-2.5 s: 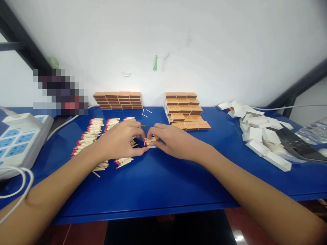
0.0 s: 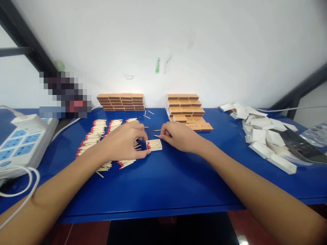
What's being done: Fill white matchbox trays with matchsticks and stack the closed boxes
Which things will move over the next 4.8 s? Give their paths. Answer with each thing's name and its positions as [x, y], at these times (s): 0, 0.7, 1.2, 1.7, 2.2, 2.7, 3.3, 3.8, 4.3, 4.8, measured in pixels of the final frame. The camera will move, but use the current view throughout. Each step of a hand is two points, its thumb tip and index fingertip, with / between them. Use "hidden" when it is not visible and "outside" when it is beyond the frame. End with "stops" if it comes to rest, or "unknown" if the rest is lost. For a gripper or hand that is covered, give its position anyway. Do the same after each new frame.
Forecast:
white matchbox tray: [154, 145] [151, 143] [150, 142] [149, 139] stops
red-tipped matchstick: [146, 127] [146, 127] [144, 126] [145, 117] hidden hidden hidden hidden hidden hidden
left hand: [149, 151]/[147, 145] [147, 148]/[144, 143] [146, 147]/[142, 142] [145, 144]/[141, 140] stops
right hand: [161, 135]/[164, 138] [155, 137]/[156, 138] [146, 124]/[150, 126] [149, 121]/[149, 122] [152, 117]/[152, 118] [149, 112]/[152, 114] [149, 112]/[153, 115] [153, 134]/[155, 137] [151, 135]/[153, 137] [153, 132]/[154, 133]

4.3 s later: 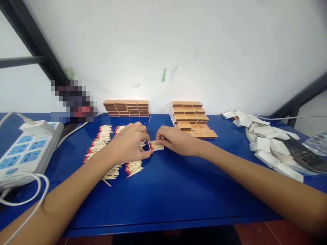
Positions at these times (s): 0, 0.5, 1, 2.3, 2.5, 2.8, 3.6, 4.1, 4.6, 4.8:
white matchbox tray: [156, 146] [156, 146] [157, 146] [162, 151] [162, 151] [162, 151] [163, 152] [154, 136] [153, 132] [153, 133]
left hand: [153, 150]/[148, 145] [153, 150]/[149, 145] [152, 152]/[149, 146] [158, 156]/[154, 150] [158, 156]/[154, 150] [158, 156]/[155, 150] [158, 157]/[155, 150] [152, 142]/[148, 137] [150, 138]/[145, 134] [151, 139]/[146, 135]
right hand: [157, 141]/[159, 143] [160, 139]/[161, 140] [153, 120]/[153, 121] [162, 149]/[164, 149] [163, 147]/[164, 149] [164, 150]/[160, 153] [165, 149]/[164, 152] [160, 146]/[160, 148] [137, 173]/[139, 170] [139, 172]/[142, 170]

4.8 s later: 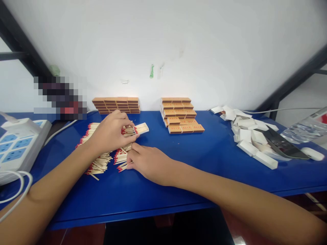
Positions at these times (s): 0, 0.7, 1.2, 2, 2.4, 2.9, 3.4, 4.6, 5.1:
white matchbox tray: [142, 129] [149, 142] [149, 143] [149, 144] [147, 139] [145, 134] [144, 132] [144, 133] [146, 137]
bunch of matchsticks: [123, 167] [149, 140] [148, 143] hidden hidden hidden hidden hidden hidden
bunch of matchsticks: hidden [123, 163] [123, 163] [123, 163] [123, 163] [123, 165] [122, 164] [126, 167] [145, 135]
left hand: [139, 134]/[134, 131] [146, 147]/[143, 142] [145, 149]/[142, 143] [146, 149]/[142, 144] [140, 145]/[141, 142] [143, 139]/[139, 136] [141, 137]/[137, 134] [142, 138]/[138, 134] [142, 142]/[139, 136]
right hand: [127, 166]/[130, 165] [150, 139]/[152, 140] [152, 140]/[152, 142] [152, 138]/[153, 141] [138, 155]/[138, 155] [125, 167]/[124, 163] [124, 166]/[124, 163] [129, 165]/[134, 164] [148, 139]/[150, 140]

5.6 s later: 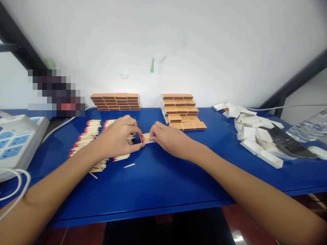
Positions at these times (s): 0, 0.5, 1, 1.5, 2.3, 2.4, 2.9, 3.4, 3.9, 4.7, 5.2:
orange matchbox sleeve: [133, 95] [133, 95] [133, 95] [133, 95] [133, 95] [133, 95] [136, 90] [170, 139] [168, 140] [168, 137] [159, 147]
left hand: [144, 144]/[142, 138] [144, 145]/[142, 139] [144, 146]/[142, 141] [144, 145]/[141, 141] [145, 147]/[145, 140] [145, 146]/[145, 140] [143, 144]/[142, 138] [142, 141]/[142, 135] [147, 145]/[148, 139] [149, 145]/[151, 135] [155, 160]/[157, 141]
right hand: [151, 137]/[153, 138] [151, 137]/[152, 138] [149, 136]/[149, 137] [146, 140]/[148, 142] [150, 128]/[150, 130] [147, 118]/[147, 119] [133, 98]/[134, 96] [172, 140]/[175, 137] [169, 149]/[172, 139] [168, 148]/[169, 135] [164, 162]/[158, 143]

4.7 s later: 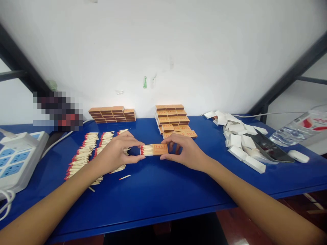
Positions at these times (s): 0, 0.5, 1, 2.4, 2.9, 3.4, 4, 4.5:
orange matchbox sleeve: [160, 149] [152, 159] [176, 129] stops
white matchbox tray: [238, 153] [238, 153] [238, 153] [238, 153] [238, 153] [239, 152] [138, 136] [128, 129]
red-tipped matchstick: [147, 145] [147, 145] [147, 145] [147, 145] [147, 145] [147, 145] [147, 145] [142, 151]
left hand: [144, 157]/[146, 147] [149, 172]/[151, 153] [143, 150]/[144, 144] [176, 136]/[158, 140] [171, 140]/[159, 137] [137, 137]/[134, 136] [141, 145]/[138, 136] [127, 134]/[126, 128]
right hand: [161, 159]/[162, 146] [157, 174]/[152, 155] [175, 135]/[175, 127] [191, 125]/[194, 132] [193, 124]/[195, 129] [232, 154]/[236, 152] [144, 139]/[143, 142] [145, 150]/[147, 152]

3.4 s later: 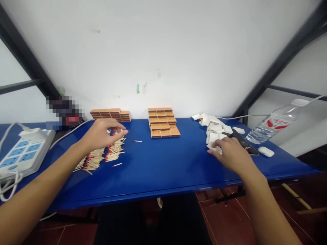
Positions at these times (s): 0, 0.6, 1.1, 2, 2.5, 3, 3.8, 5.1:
white matchbox tray: [215, 148] [129, 133] [122, 127] [128, 136] [128, 136] [127, 133] [128, 137] [133, 142]
red-tipped matchstick: [117, 165] [117, 165] [117, 165] [128, 142] hidden hidden hidden hidden
bunch of matchsticks: hidden hidden [112, 159] [112, 159] [112, 159] [111, 162] [130, 144] hidden
left hand: [127, 132]/[125, 132] [132, 139]/[130, 132] [121, 131]/[121, 127] [126, 141]/[127, 134] [127, 140]/[128, 135] [126, 138]/[125, 134] [127, 141]/[128, 136] [131, 148]/[132, 140]
right hand: [210, 149]/[213, 148] [134, 134]/[134, 137] [136, 144]/[138, 146] [131, 142]/[132, 144] [126, 143]/[127, 145] [114, 162]/[118, 161] [134, 143]/[136, 144] [119, 190]/[120, 191]

